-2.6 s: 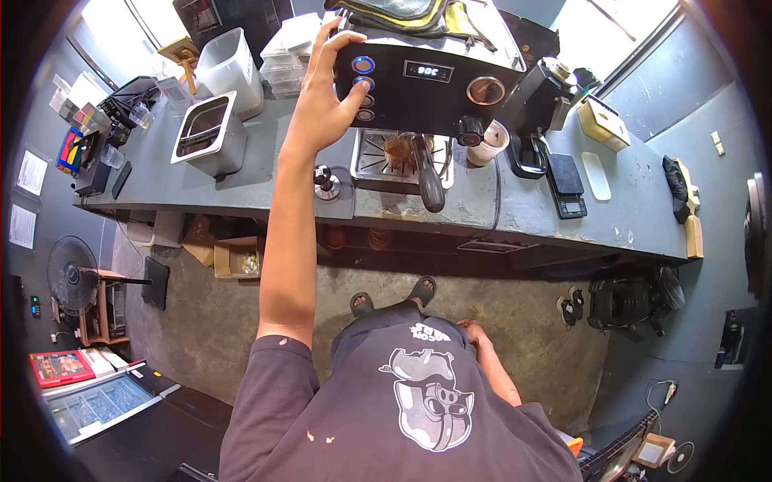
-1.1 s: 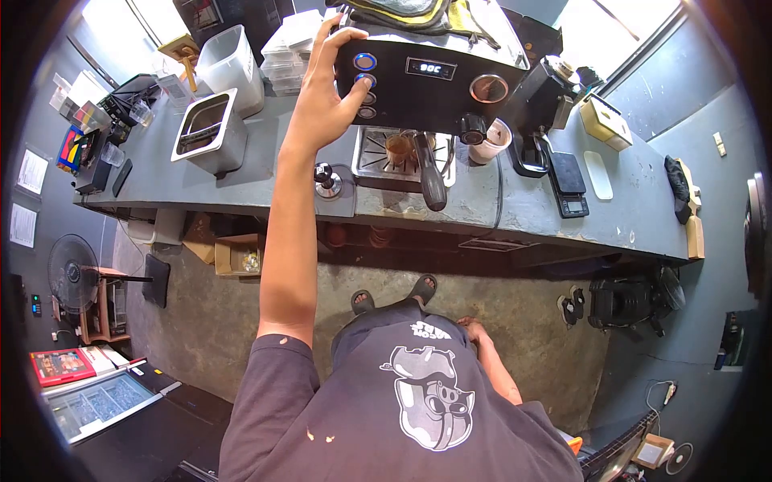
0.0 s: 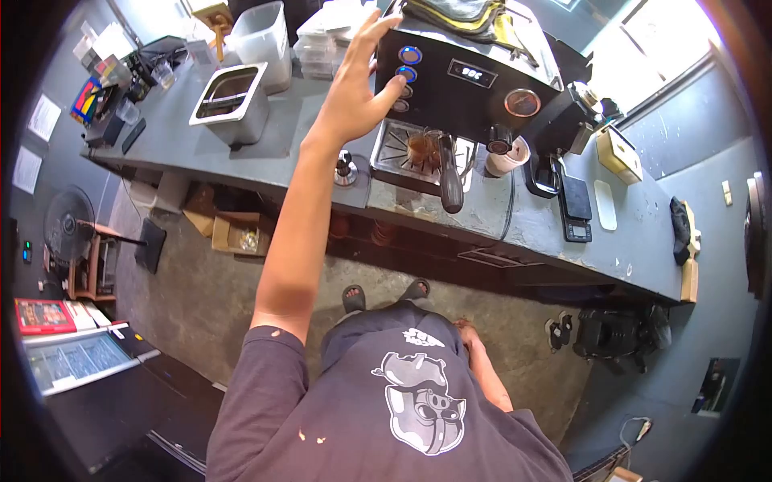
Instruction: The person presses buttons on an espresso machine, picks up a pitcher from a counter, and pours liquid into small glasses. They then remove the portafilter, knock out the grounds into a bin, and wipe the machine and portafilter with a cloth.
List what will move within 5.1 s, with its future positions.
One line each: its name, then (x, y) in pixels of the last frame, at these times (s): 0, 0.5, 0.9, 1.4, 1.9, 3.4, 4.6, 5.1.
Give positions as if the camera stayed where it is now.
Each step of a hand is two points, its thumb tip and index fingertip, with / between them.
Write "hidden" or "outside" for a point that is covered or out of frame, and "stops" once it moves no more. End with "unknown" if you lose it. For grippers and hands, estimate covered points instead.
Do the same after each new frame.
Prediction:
small stainless steel pitcher: hidden hidden outside outside outside outside outside (301, 420)
left hand: (402, 78)/(397, 25) (315, 417)/(333, 411) (446, 449)/(446, 448) outside outside outside outside (319, 427)/(283, 418)
right hand: (450, 327)/(448, 326) (454, 294)/(451, 289) (427, 324)/(423, 319) (396, 396)/(395, 392) (390, 466)/(390, 463) (462, 462)/(462, 457) (473, 386)/(472, 380) (459, 380)/(461, 375)

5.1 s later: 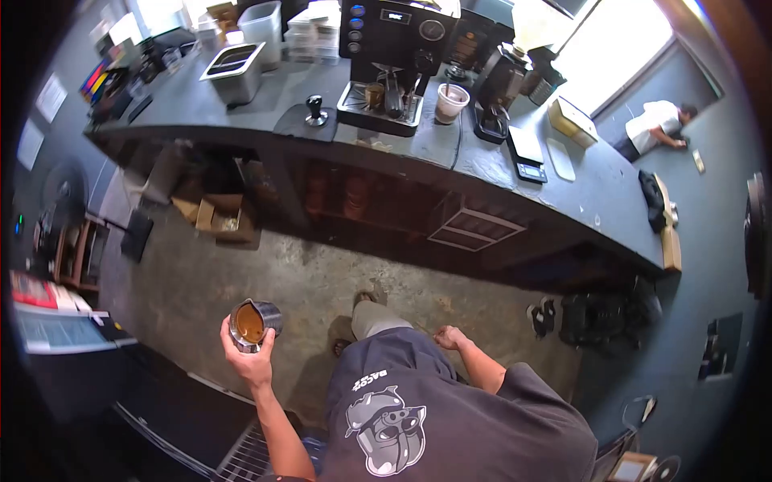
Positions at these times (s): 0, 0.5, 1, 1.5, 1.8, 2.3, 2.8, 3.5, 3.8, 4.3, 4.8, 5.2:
small stainless steel pitcher: (253, 324) (238, 162) (274, 84) (296, 75) (298, 79) stops
left hand: (270, 330)/(233, 313) (249, 166)/(226, 146) (278, 88)/(269, 72) (298, 78)/(292, 65) (300, 81)/(294, 66) (285, 62)/(282, 51) (349, 6)/outside unknown
right hand: (434, 338)/(436, 336) (383, 264)/(383, 264) (360, 282)/(359, 284) (334, 287)/(339, 296) (340, 279)/(345, 287) (350, 265)/(353, 271) (478, 160)/(483, 160) unknown

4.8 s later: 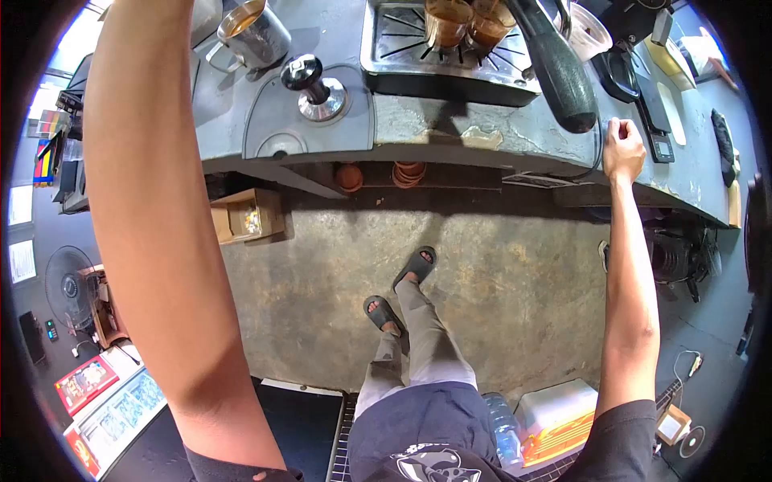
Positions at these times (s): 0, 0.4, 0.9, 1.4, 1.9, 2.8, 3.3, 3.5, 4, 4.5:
left hand: (288, 24)/outside (294, 18)/outside (300, 5)/outside (294, 8)/outside outside unknown

